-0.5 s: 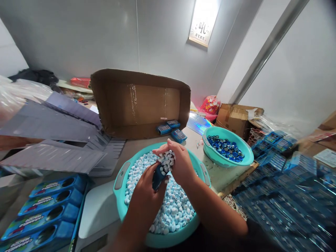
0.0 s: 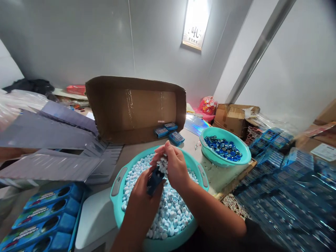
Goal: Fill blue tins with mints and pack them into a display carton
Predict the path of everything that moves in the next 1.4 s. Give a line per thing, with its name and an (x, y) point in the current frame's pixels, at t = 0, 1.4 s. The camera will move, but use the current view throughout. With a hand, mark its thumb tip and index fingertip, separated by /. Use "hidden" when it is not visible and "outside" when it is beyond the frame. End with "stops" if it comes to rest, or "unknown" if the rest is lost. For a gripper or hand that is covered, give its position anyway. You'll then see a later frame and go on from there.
left hand: (162, 181)/(157, 168) (159, 178)/(150, 166)

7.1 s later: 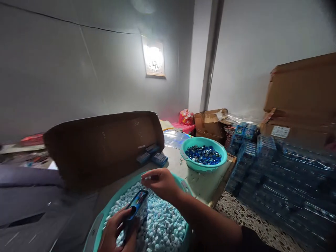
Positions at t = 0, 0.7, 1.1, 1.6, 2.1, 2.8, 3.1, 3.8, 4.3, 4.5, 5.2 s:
blue mint tin: (136, 210) (128, 226) (126, 224) (127, 224) (133, 214) (128, 220) (133, 213) (134, 212) (133, 216) (129, 221) (128, 221)
left hand: (134, 220)/(126, 211) (135, 219)/(126, 207) (134, 218)/(121, 210) (133, 218)/(119, 212) (135, 219)/(124, 208) stops
right hand: (139, 183)/(138, 179) (128, 216)/(121, 210) (129, 216)/(124, 208) (120, 225)/(121, 218) (157, 188)/(153, 183) (137, 205)/(126, 214) (155, 203)/(150, 199) (155, 207)/(152, 208) (130, 200)/(126, 200) (124, 216)/(122, 211) (134, 209)/(125, 212)

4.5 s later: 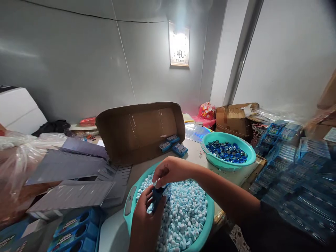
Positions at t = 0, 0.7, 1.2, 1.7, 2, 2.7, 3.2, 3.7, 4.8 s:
blue mint tin: (158, 195) (157, 195) (161, 193) (102, 208) (111, 203) (160, 184) (160, 186) (160, 188) (129, 182)
left hand: (163, 193)/(154, 186) (163, 195)/(155, 185) (163, 193)/(153, 184) (105, 216)/(91, 215) (113, 208)/(99, 210) (164, 185)/(156, 175) (167, 188)/(160, 174) (167, 189)/(161, 177) (131, 194)/(117, 186)
right hand: (156, 190)/(154, 186) (163, 187)/(156, 187) (157, 178)/(157, 178) (164, 208)/(160, 196) (170, 211)/(165, 201) (157, 163)/(156, 165) (155, 162)/(153, 160) (157, 164)/(153, 168) (165, 166)/(166, 169)

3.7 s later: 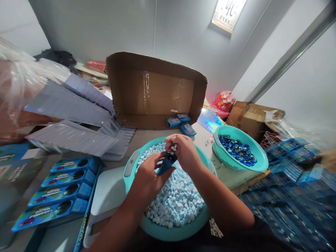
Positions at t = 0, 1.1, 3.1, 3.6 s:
blue mint tin: (166, 164) (135, 147) (111, 183) (111, 183)
left hand: (173, 167)/(170, 153) (137, 161)/(123, 148) unknown
right hand: (172, 140)/(166, 141) (175, 143)/(174, 146) (170, 185)/(167, 182) (157, 169)/(151, 174)

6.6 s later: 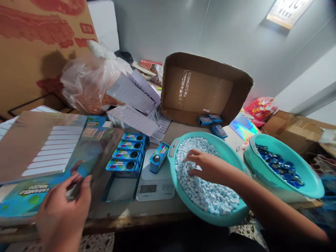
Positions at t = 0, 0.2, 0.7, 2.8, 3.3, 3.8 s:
right hand: (190, 173)/(183, 165) (197, 173)/(194, 176) (203, 177)/(198, 176) (198, 161)/(197, 165) unknown

